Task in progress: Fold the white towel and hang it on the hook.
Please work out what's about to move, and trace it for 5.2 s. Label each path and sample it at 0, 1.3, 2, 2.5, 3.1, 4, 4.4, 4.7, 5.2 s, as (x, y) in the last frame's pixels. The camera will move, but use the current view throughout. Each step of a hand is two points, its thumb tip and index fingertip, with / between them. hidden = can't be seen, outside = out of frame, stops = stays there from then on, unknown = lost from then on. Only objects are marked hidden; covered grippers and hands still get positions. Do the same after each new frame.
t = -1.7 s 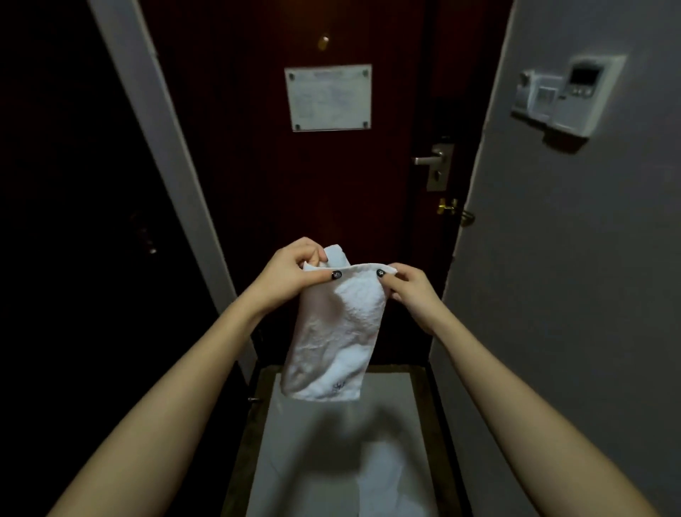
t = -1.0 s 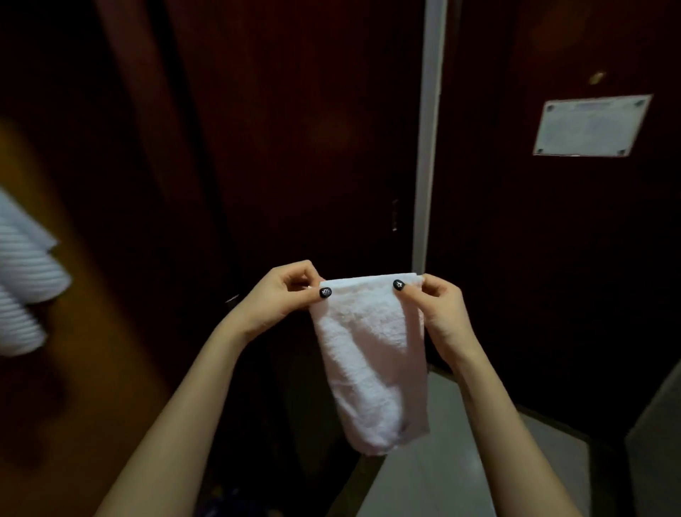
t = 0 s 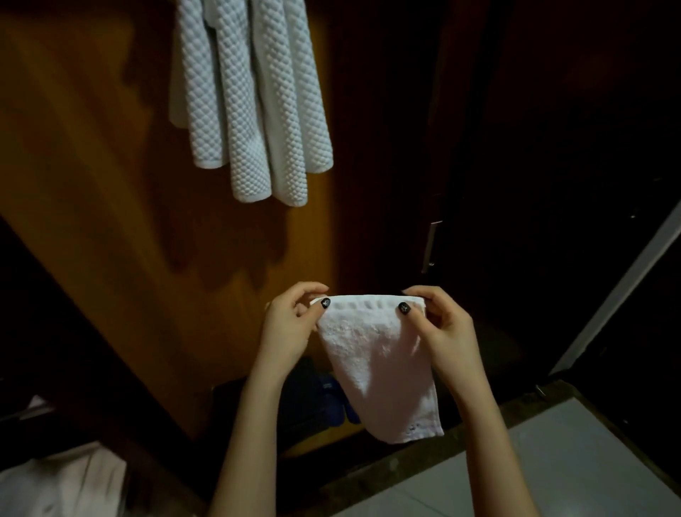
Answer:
small white towel with purple flower: (381, 365) (345, 386) (335, 373) (330, 334) (338, 338) (296, 368) (295, 358) (297, 348) (277, 262)
left hand: (323, 301)/(329, 288) (329, 340)/(320, 338) (310, 317)/(305, 281) (307, 266)/(312, 239) (321, 274)/(305, 240) (278, 290)/(264, 269) (280, 287)/(247, 259) (281, 291)/(278, 262) (250, 203)/(237, 169)
right hand: (402, 306)/(400, 298) (348, 329)/(336, 328) (341, 293)/(334, 301) (348, 294)/(349, 281) (344, 260)/(335, 253) (298, 277)/(285, 280) (303, 274)/(310, 289) (300, 251)/(307, 261) (303, 276)/(304, 270)

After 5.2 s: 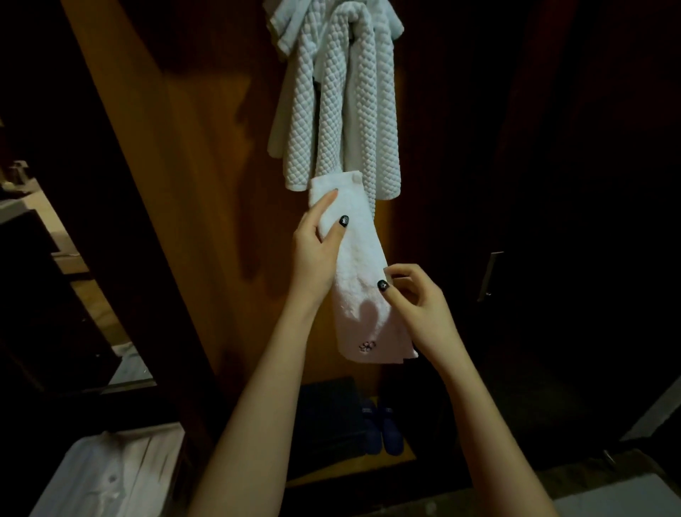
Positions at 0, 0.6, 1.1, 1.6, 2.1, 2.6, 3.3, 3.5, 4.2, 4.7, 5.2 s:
small white towel with purple flower: (358, 269) (367, 263) (371, 266) (365, 257) (358, 255) (359, 221) (353, 12) outside outside stops
left hand: (341, 218)/(333, 191) (328, 213)/(313, 191) (334, 209)/(316, 188) (339, 194)/(326, 170) (306, 211)/(291, 182) (285, 198)/(291, 188) (264, 10)/outside outside outside outside outside
right hand: (378, 282)/(380, 277) (424, 285)/(434, 310) (411, 309)/(409, 324) (398, 306)/(381, 318) (425, 285)/(427, 290) (448, 228)/(445, 209) (445, 16)/outside outside outside outside outside

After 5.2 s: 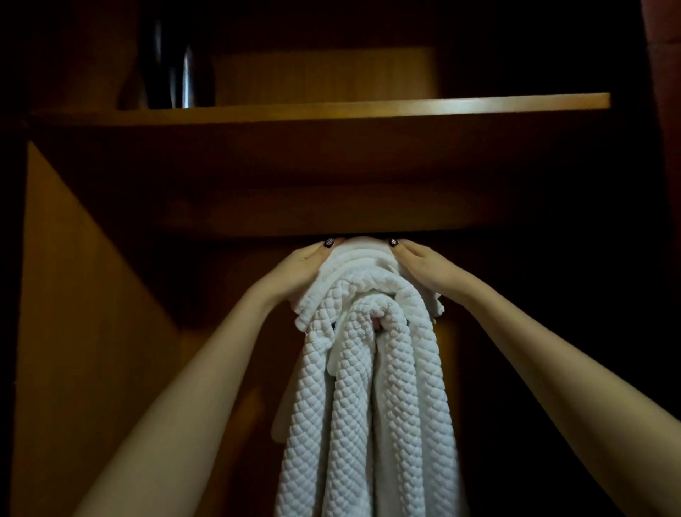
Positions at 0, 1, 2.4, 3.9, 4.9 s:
left hand: (334, 240)/(347, 240) outside unknown

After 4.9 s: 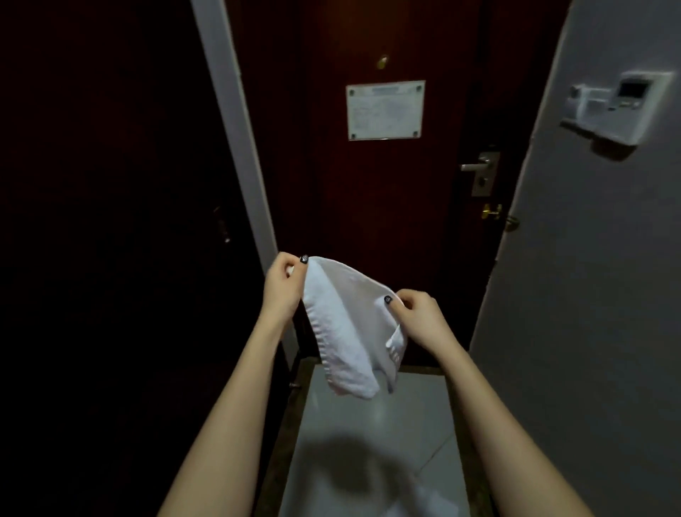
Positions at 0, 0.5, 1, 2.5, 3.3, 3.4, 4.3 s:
small white towel with red flower: (353, 325) (256, 480) outside hidden hidden hidden hidden
left hand: (305, 259)/(304, 271) (191, 436)/(191, 447) outside unknown
right hand: (390, 300)/(389, 313) (259, 460)/(261, 444) outside unknown

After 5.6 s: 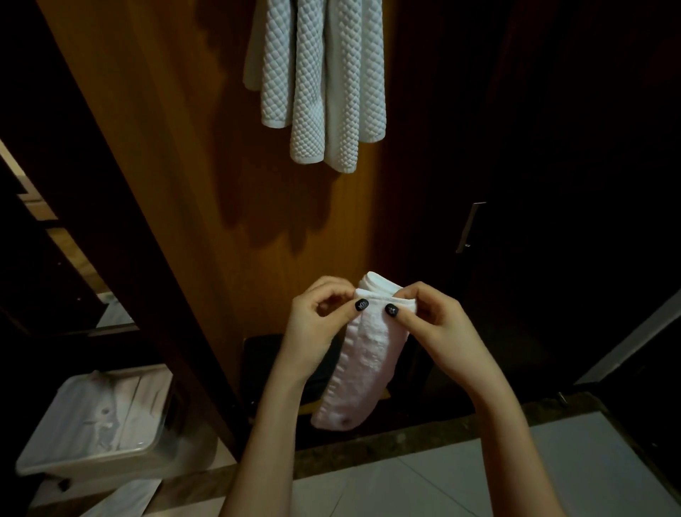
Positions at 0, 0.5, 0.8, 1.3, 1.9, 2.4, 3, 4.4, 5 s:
small white towel with red flower: (365, 357) (369, 360) (372, 320) (376, 231) (391, 204) (399, 203) (412, 212) (419, 226) (426, 227)
left hand: (365, 301)/(363, 298) (363, 300)/(361, 300) (357, 266)/(346, 264) (362, 229)/(355, 243) (388, 201)/(364, 232) (386, 245)/(360, 247) (350, 272)/(340, 249) (361, 300)/(356, 301) (368, 301)/(358, 303)
right hand: (388, 306)/(386, 309) (381, 302)/(392, 309) (382, 259)/(392, 258) (398, 131)/(408, 126) (405, 69)/(417, 62) (442, 84)/(454, 81) (489, 127)/(497, 130) (476, 135)/(485, 135) (478, 131)/(488, 129)

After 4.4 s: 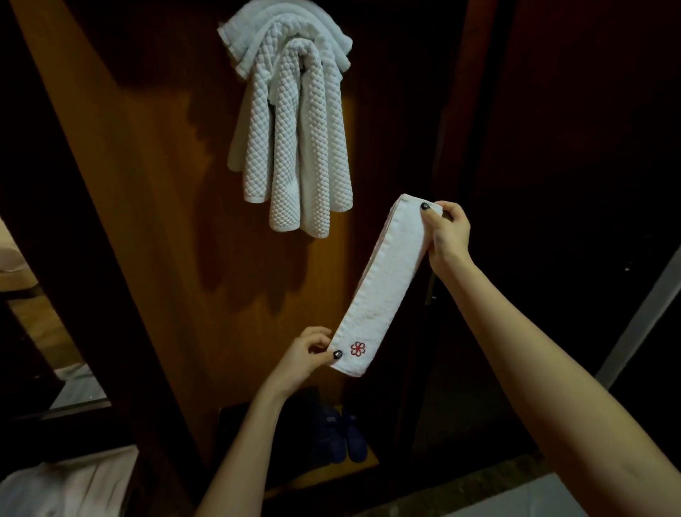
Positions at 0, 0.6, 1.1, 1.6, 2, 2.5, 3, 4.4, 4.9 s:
small white towel with red flower: (385, 284) (391, 284) (372, 263) (334, 205) (304, 106) outside outside outside (296, 0)
left hand: (339, 356)/(334, 356) (345, 356)/(335, 359) (316, 311)/(314, 315) (263, 226)/(276, 220) (231, 119)/(241, 103) outside outside outside/(281, 9) outside
right hand: (423, 209)/(430, 208) (424, 205)/(431, 204) (424, 199)/(429, 194) (412, 165)/(397, 148) (385, 89)/(378, 70) (367, 3)/outside outside outside (306, 1)/(302, 9)

